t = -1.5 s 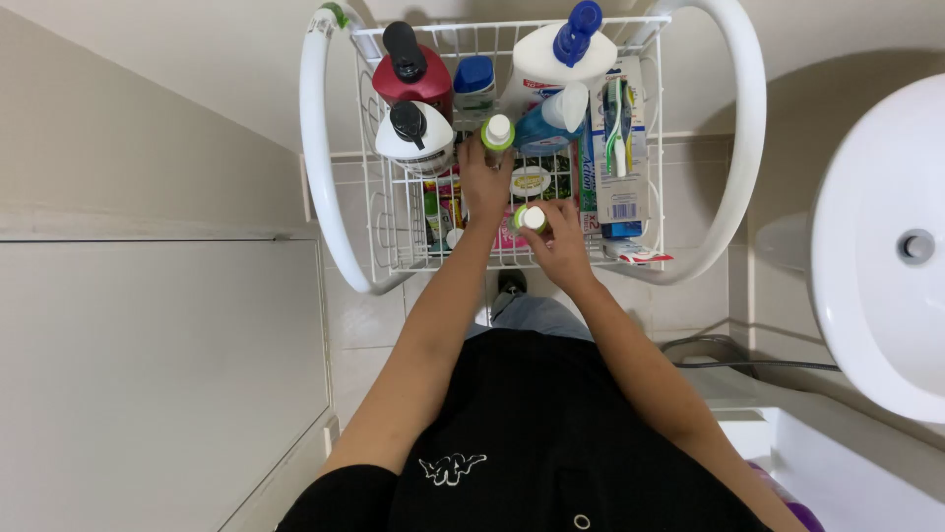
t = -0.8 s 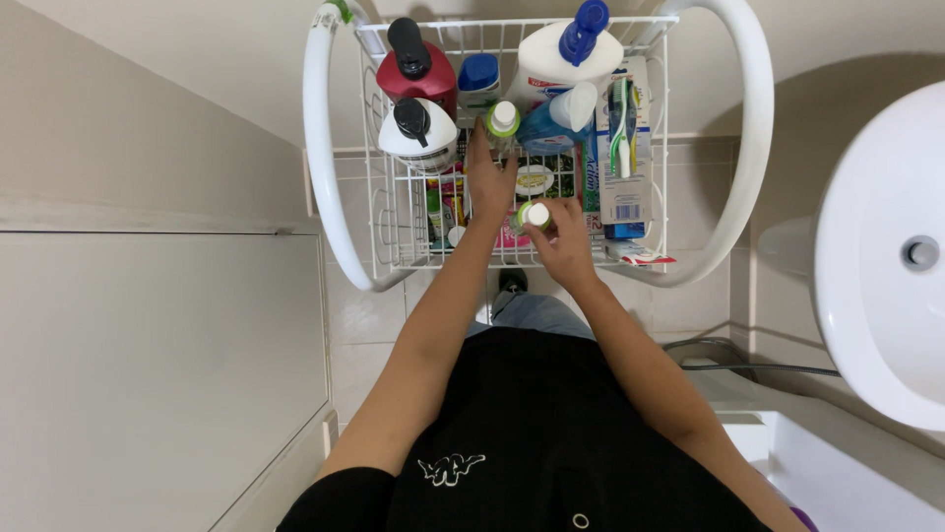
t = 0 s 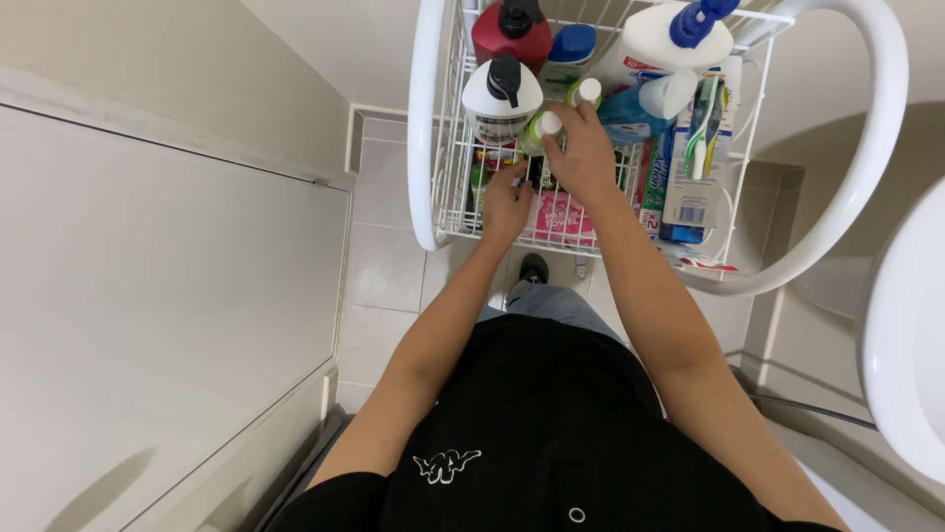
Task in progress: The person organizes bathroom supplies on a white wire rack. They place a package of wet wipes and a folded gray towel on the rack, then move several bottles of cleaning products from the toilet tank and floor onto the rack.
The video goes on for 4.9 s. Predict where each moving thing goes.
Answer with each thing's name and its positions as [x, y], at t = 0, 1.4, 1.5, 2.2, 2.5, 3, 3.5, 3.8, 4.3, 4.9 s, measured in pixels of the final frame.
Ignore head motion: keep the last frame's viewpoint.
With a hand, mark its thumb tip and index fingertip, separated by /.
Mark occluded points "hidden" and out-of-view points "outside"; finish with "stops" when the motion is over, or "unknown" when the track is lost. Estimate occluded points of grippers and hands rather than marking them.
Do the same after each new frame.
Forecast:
small green bottle with white cap: [539, 132] [552, 87] [554, 86] [554, 85] [554, 87] [554, 87] [554, 87] [554, 87] hidden hidden
left hand: [525, 182]/[525, 162] [563, 161]/[550, 109] [564, 161]/[552, 111] [559, 167]/[544, 122] [556, 174]/[545, 127] [517, 248]/[521, 235] [529, 356]/[516, 360] [577, 440]/[542, 437] outside outside
right hand: [546, 135]/[548, 109] [571, 141]/[570, 112] [571, 144]/[572, 115] [568, 153]/[577, 113] [565, 155]/[582, 109] [548, 259]/[559, 239] [557, 384]/[557, 394] [577, 463]/[571, 475] outside outside

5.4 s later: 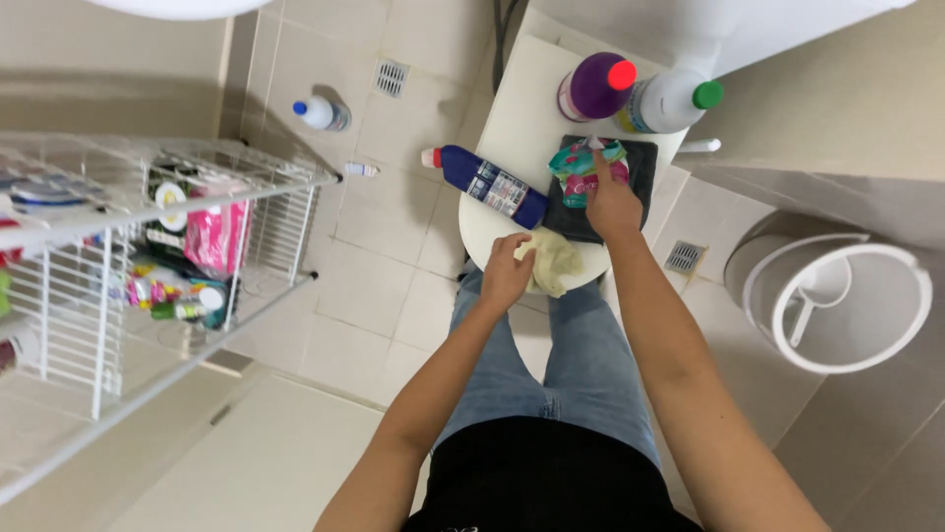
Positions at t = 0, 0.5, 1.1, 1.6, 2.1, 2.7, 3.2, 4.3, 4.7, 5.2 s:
teal and pink Carefree package: [588, 170] [590, 204] [477, 324] [360, 445] [320, 450] [259, 386] [219, 384] [118, 387] [47, 349] [99, 335]
left hand: [532, 253]/[529, 240] [558, 263]/[556, 251] [485, 342]/[473, 331] [382, 448]/[377, 441] [323, 481]/[321, 474] [244, 444]/[238, 431] [197, 430]/[206, 420] [134, 414]/[126, 413] [65, 394]/[56, 405] [89, 394]/[67, 407]
right hand: [592, 191]/[597, 155] [610, 222]/[608, 219] [488, 366]/[483, 368] [354, 505]/[344, 505] [313, 436]/[312, 430] [268, 342]/[265, 341] [226, 339]/[222, 341] [124, 368]/[96, 336] [78, 307]/[39, 286] [104, 306]/[74, 287]

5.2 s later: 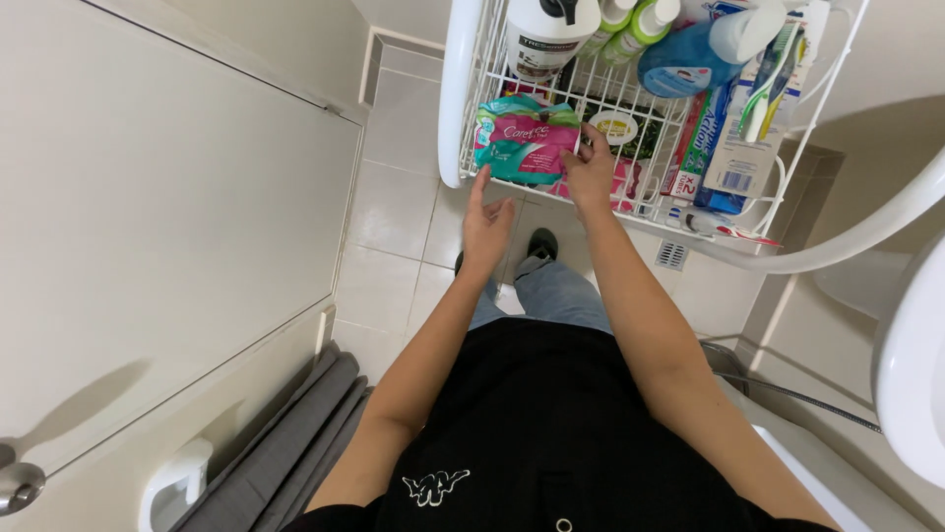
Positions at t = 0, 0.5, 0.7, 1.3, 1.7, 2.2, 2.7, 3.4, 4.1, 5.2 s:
left hand: [510, 203]/[484, 165] [510, 206]/[496, 169] [508, 212]/[497, 177] [510, 270]/[510, 276] [525, 348]/[502, 358] [573, 459]/[567, 460] [587, 508]/[583, 503] [638, 498]/[643, 478] [660, 493]/[693, 494] [656, 486]/[661, 451]
right hand: [562, 153]/[582, 124] [556, 153]/[568, 143] [567, 170]/[597, 140] [558, 324]/[561, 330] [539, 406]/[537, 418] outside outside [640, 517]/outside [642, 497]/[639, 508] [649, 477]/[650, 493]

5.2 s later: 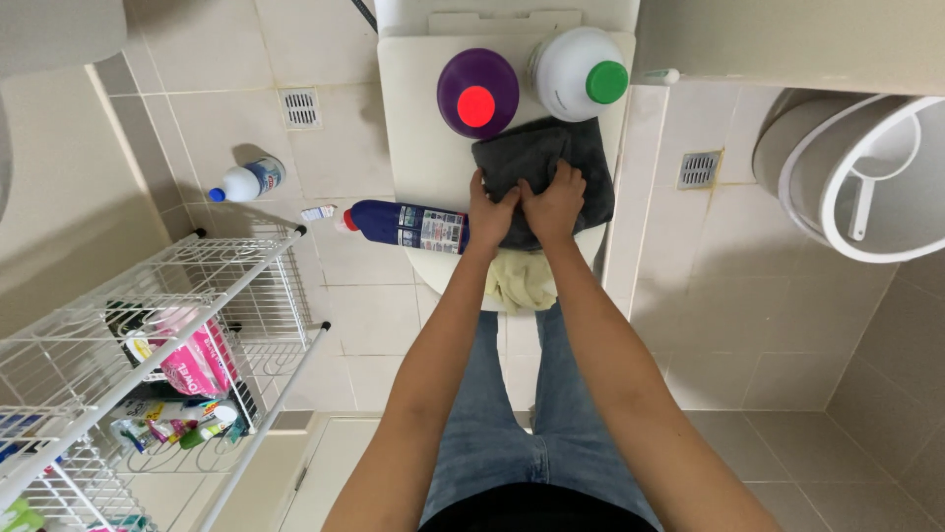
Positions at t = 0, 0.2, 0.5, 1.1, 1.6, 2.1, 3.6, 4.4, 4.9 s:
dark gray towel: [543, 174] [542, 175] [545, 176] [546, 182] [544, 179] [545, 178] [556, 181] [529, 223] [427, 353]
left hand: [520, 188]/[478, 170] [512, 187]/[478, 169] [514, 187]/[481, 171] [515, 188]/[483, 171] [510, 186]/[477, 163] [506, 187]/[478, 168] [549, 202]/[525, 192] [538, 241]/[505, 225] [444, 366]/[423, 349]
right hand: [522, 181]/[558, 161] [512, 181]/[543, 160] [523, 173]/[553, 156] [534, 184]/[545, 169] [531, 173]/[543, 166] [507, 189]/[515, 173] [584, 200]/[591, 160] [566, 246]/[560, 198] [459, 401]/[411, 371]

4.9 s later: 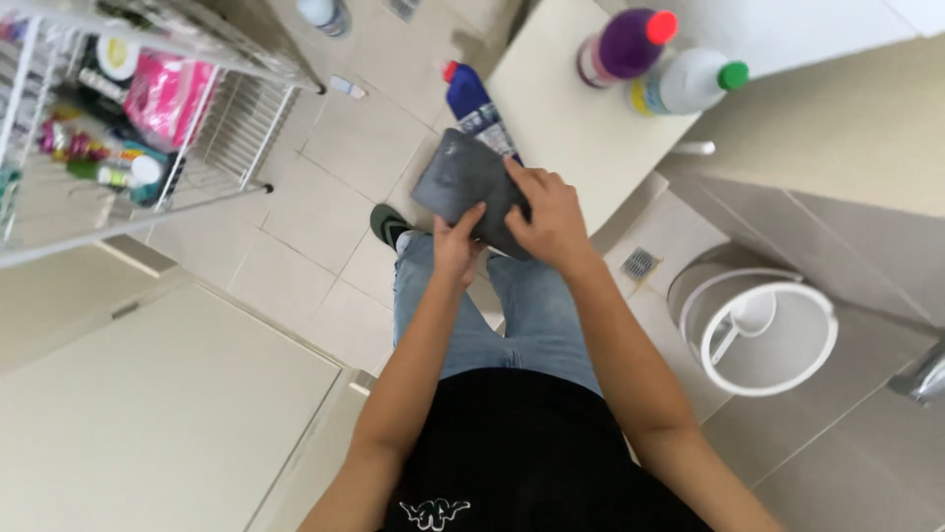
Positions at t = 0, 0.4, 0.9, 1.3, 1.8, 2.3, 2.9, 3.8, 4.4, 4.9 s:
dark gray towel: [475, 189] [265, 211] [89, 253] [39, 236] outside outside outside outside stops
left hand: [482, 207]/[459, 194] [281, 217]/[271, 213] [81, 267]/[120, 262] [40, 259]/[101, 246] outside/[19, 188] outside outside/[62, 120] outside/[29, 136] outside/[23, 119] outside
right hand: [513, 213]/[505, 161] [297, 240]/[289, 171] [181, 306]/[74, 255] [117, 266]/outside [14, 141]/outside [36, 111]/outside [21, 111]/outside [53, 103]/[5, 69] [46, 102]/outside [60, 98]/outside

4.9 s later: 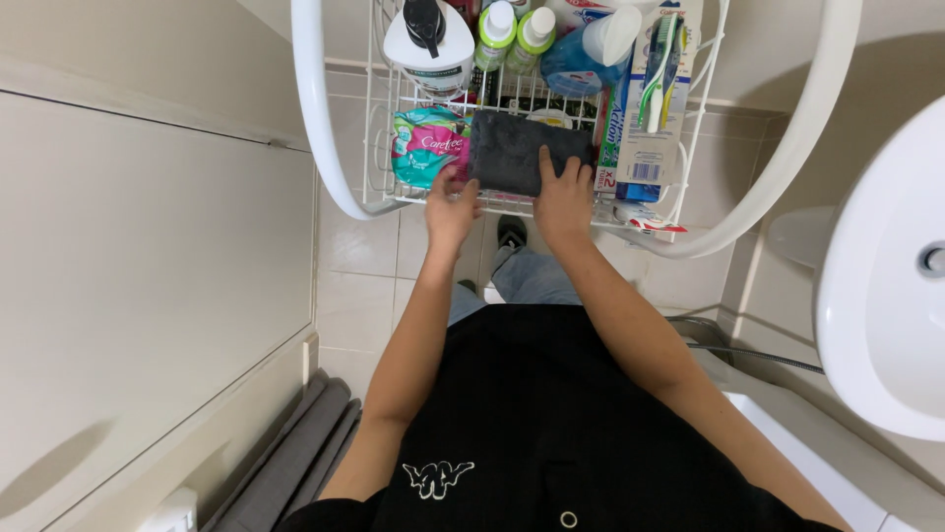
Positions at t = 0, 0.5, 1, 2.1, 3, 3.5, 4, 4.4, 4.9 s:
teal and pink Carefree package: [431, 148] [436, 149] [433, 146] [445, 147] [513, 123] [519, 114] [508, 112] [448, 152] [418, 151]
dark gray towel: [530, 154] [528, 155] [519, 154] [514, 171] [520, 188] stops
left hand: [474, 183]/[452, 170] [435, 174]/[409, 146] [447, 175]/[421, 148] [442, 165]/[421, 144] [496, 131]/[478, 111] [507, 153]/[496, 121] [486, 151]/[465, 117] [432, 172]/[424, 148] [439, 181]/[422, 147]
right hand: [540, 201]/[545, 151] [539, 199]/[547, 163] [529, 193]/[538, 150] [527, 203]/[527, 137] [525, 211]/[538, 149] [532, 147]/[562, 131] [526, 145]/[528, 142] [493, 154]/[483, 152] [445, 132]/[442, 133]

